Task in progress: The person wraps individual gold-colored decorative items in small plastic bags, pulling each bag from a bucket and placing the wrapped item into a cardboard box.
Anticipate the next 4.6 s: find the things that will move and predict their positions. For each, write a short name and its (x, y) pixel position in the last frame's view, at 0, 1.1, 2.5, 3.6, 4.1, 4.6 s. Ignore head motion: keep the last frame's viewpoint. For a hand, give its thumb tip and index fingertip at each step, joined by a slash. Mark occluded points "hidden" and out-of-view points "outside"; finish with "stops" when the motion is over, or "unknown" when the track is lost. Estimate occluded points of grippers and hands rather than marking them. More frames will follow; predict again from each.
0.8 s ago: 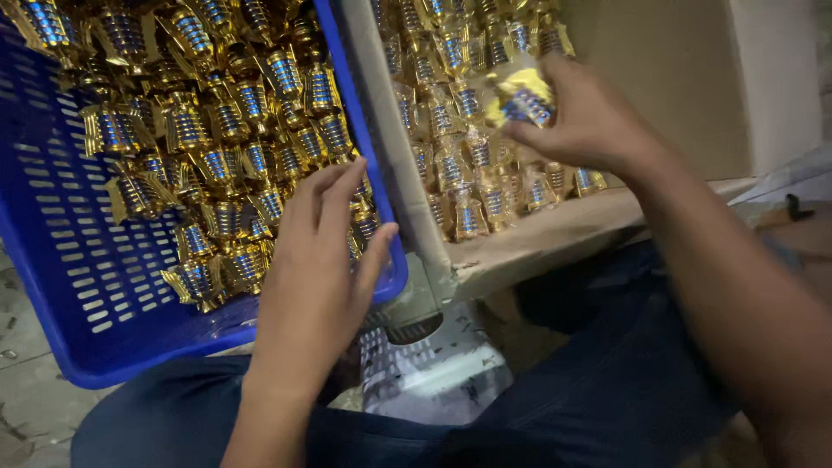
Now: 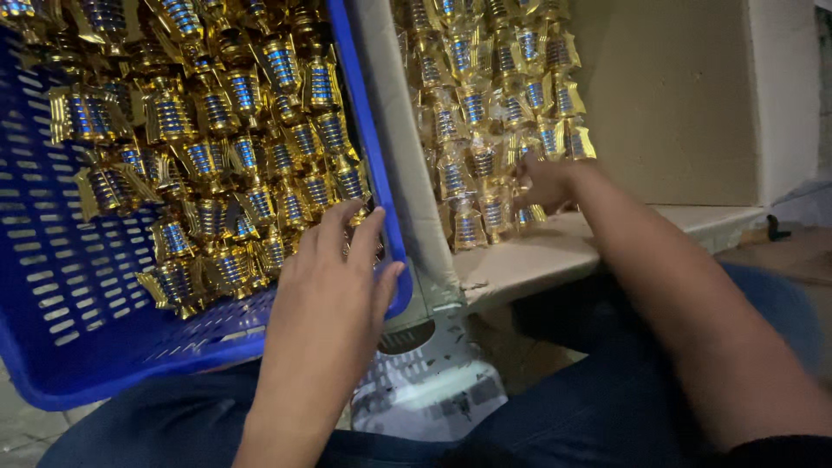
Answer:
gold ribbed ornament: hidden hidden (535, 192) (432, 285) (470, 185) (463, 200)
small clear plastic bag: hidden hidden hidden (351, 263) (339, 226) (399, 223)
left hand: (397, 268)/(376, 214) outside (206, 337)/(180, 323) (329, 266)/(300, 252) (343, 263)/(294, 207) (375, 217)/(372, 197)
right hand: (512, 213)/(524, 182) (324, 173)/(312, 165) (583, 223)/(526, 124) (390, 326)/(367, 272) (428, 200)/(395, 183) (458, 255)/(454, 245)

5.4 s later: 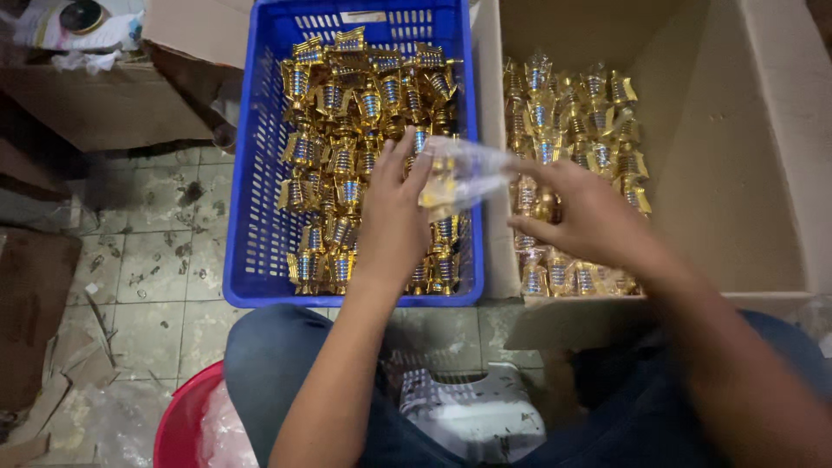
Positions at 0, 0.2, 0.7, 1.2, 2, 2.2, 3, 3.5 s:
gold ribbed ornament: (545, 208) (560, 164) (490, 198) (501, 213) (445, 211) (465, 215) (488, 191) (512, 210)
small clear plastic bag: (462, 175) (455, 158) (483, 219) (515, 180) (456, 212) (465, 203) (486, 179) (513, 193)
left hand: (414, 206)/(429, 157) (417, 208)/(433, 147) (469, 231)/(478, 176) (486, 230)/(514, 173) (413, 175)/(431, 155) (438, 173)/(420, 134) (420, 144)/(438, 135) (503, 181)/(528, 178)
right hand: (522, 221)/(515, 175) (535, 204)/(549, 128) (505, 222)/(486, 166) (511, 209)/(507, 188) (515, 243)/(531, 241) (527, 203)/(530, 199) (554, 113)/(539, 138) (512, 166)/(521, 133)

